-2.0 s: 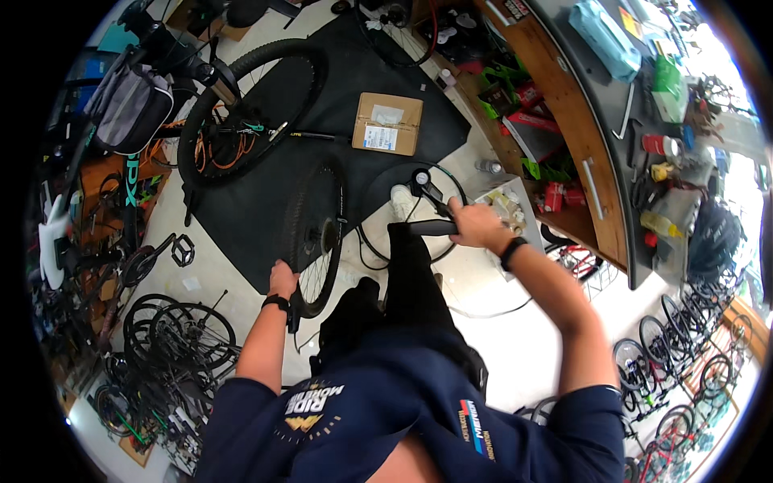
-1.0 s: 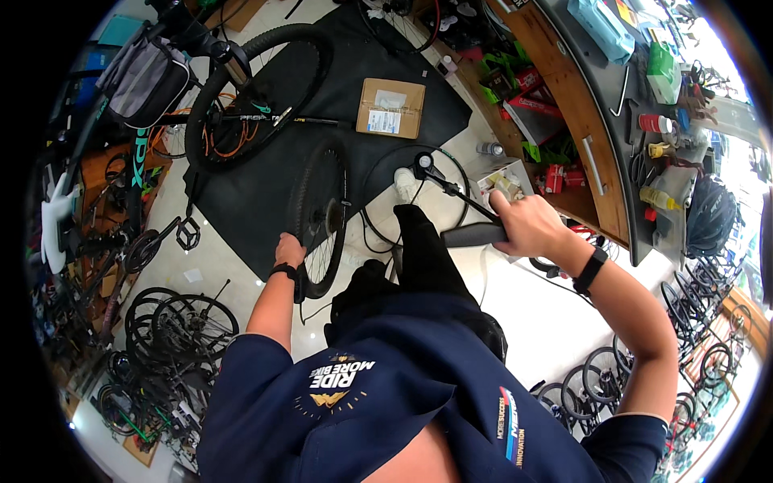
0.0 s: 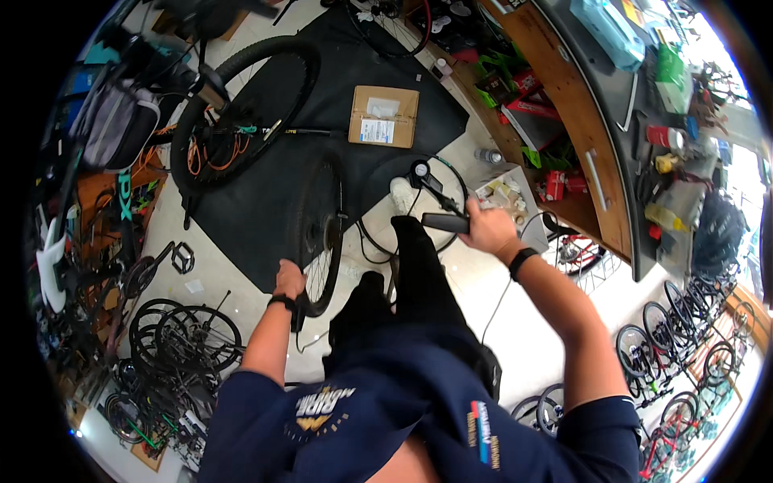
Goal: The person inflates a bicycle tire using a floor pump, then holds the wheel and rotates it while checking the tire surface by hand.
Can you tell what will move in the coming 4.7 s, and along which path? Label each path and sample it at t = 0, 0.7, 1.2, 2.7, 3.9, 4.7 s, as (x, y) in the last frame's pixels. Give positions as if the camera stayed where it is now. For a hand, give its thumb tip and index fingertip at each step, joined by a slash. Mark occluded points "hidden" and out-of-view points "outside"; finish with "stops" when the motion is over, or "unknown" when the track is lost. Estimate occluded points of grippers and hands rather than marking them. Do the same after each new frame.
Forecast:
black floor pump with gauge and hose: (443, 200) (452, 220) (437, 194) (434, 190) (455, 217) (438, 199)
right hand: (463, 233)/(473, 210) (483, 261)/(490, 229) (447, 226)/(451, 204) (447, 221)/(454, 203) (479, 253)/(487, 224) (454, 228)/(461, 206)

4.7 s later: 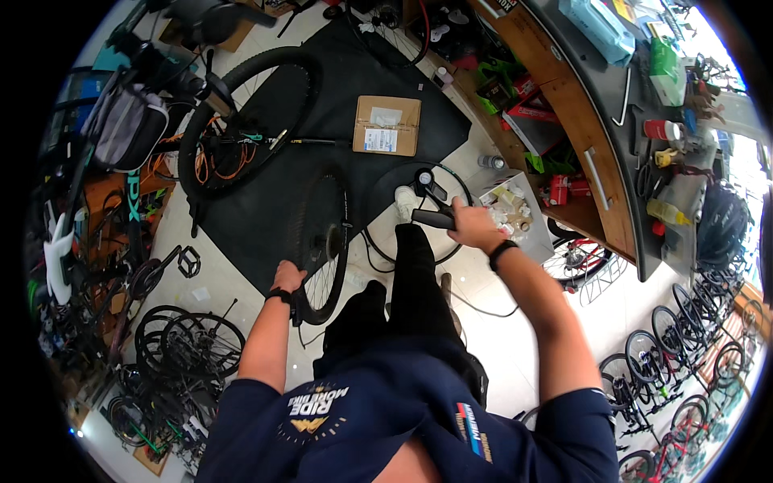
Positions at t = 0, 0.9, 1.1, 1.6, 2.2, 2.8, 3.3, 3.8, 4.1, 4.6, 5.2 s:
bicycle wheel with knobby black tire: (321, 243) (323, 243) (315, 249) (323, 244) (322, 240) (317, 246) (323, 238) (315, 245) (324, 233) (313, 254) (276, 323)
black floor pump with gauge and hose: (438, 203) (441, 200) (440, 222) (435, 195) (444, 195) (454, 221) (439, 196) (448, 212) (440, 191) (433, 227) (420, 254)
left hand: (306, 275)/(289, 268) (305, 277)/(287, 270) (303, 280)/(285, 273) (304, 289)/(285, 283) (306, 287)/(290, 280) (296, 274)/(282, 270) (301, 279)/(284, 276) (299, 271)/(285, 270) (307, 269)/(289, 265) (303, 266)/(290, 255) (263, 350)/(264, 331)
right hand: (454, 231)/(461, 210) (451, 230)/(458, 208) (472, 257)/(477, 226) (444, 224)/(453, 206) (455, 229)/(466, 208) (480, 256)/(486, 225) (447, 225)/(454, 207) (473, 248)/(483, 217) (448, 223)/(459, 204) (466, 249)/(477, 239) (393, 297)/(398, 293)

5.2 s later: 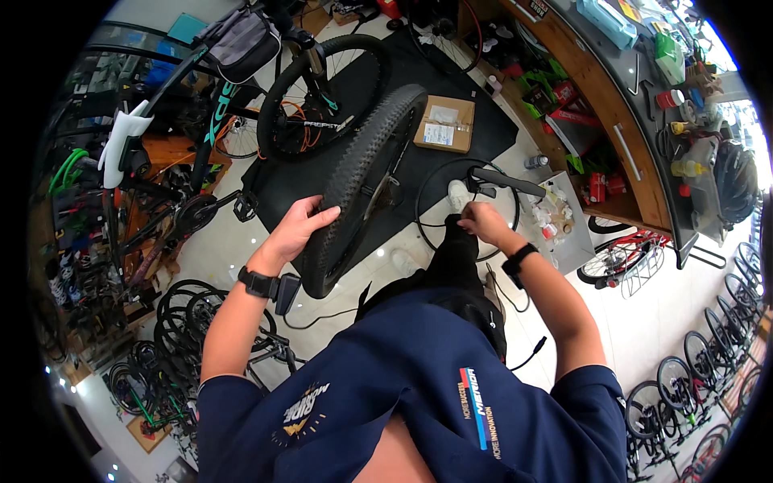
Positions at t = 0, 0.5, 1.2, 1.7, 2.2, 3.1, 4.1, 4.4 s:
bicycle wheel with knobby black tire: (360, 191) (378, 197) (370, 221) (374, 211) (375, 213) (321, 233) (333, 206) (348, 184)
left hand: (339, 213)/(342, 205) (330, 252)/(334, 234) (313, 302)/(318, 281) (306, 304)/(314, 285) (310, 314)/(316, 292) (300, 292)/(297, 274) (302, 233)/(298, 232) (310, 223)/(305, 224)
right hand: (461, 223)/(466, 221) (429, 221)/(436, 222) (415, 206)/(418, 207) (422, 206)/(424, 208) (429, 200)/(432, 196) (432, 222)/(445, 229) (529, 133)/(534, 135) (506, 146)/(510, 154)

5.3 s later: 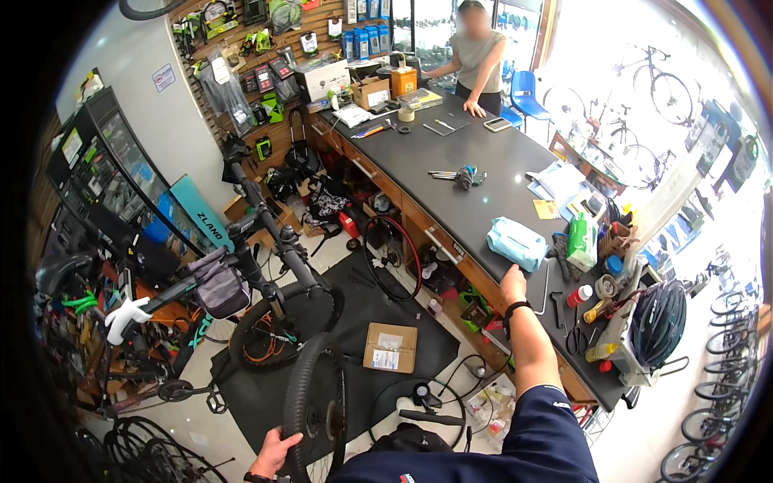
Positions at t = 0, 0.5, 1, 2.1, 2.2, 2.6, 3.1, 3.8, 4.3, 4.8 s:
bicycle wheel with knobby black tire: (316, 411) (307, 447) outside outside outside outside outside outside outside outside
left hand: (301, 436)/(301, 429) (295, 475)/(296, 451) outside outside outside outside outside outside outside outside
right hand: (511, 273)/(512, 270) (378, 407)/(375, 409) (302, 471)/(287, 465) outside outside outside outside outside outside outside

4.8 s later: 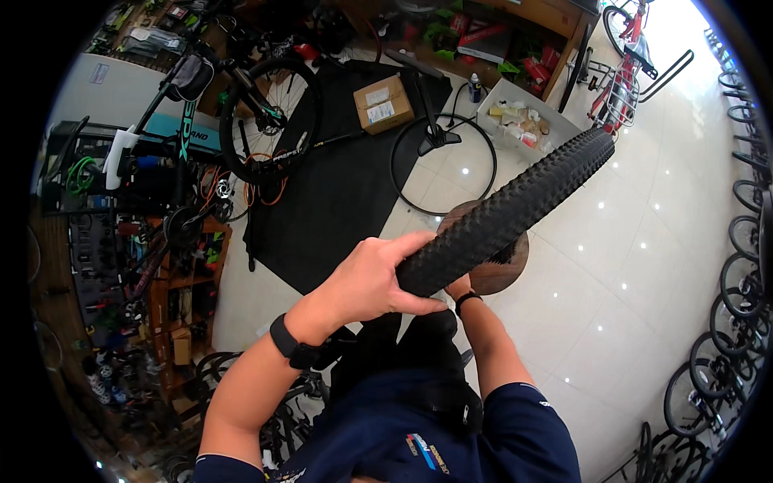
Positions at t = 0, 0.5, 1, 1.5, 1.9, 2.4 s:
left hand: (436, 308)/(441, 248) (440, 311)/(443, 250) (426, 304)/(431, 246) (428, 298)/(433, 240) stops

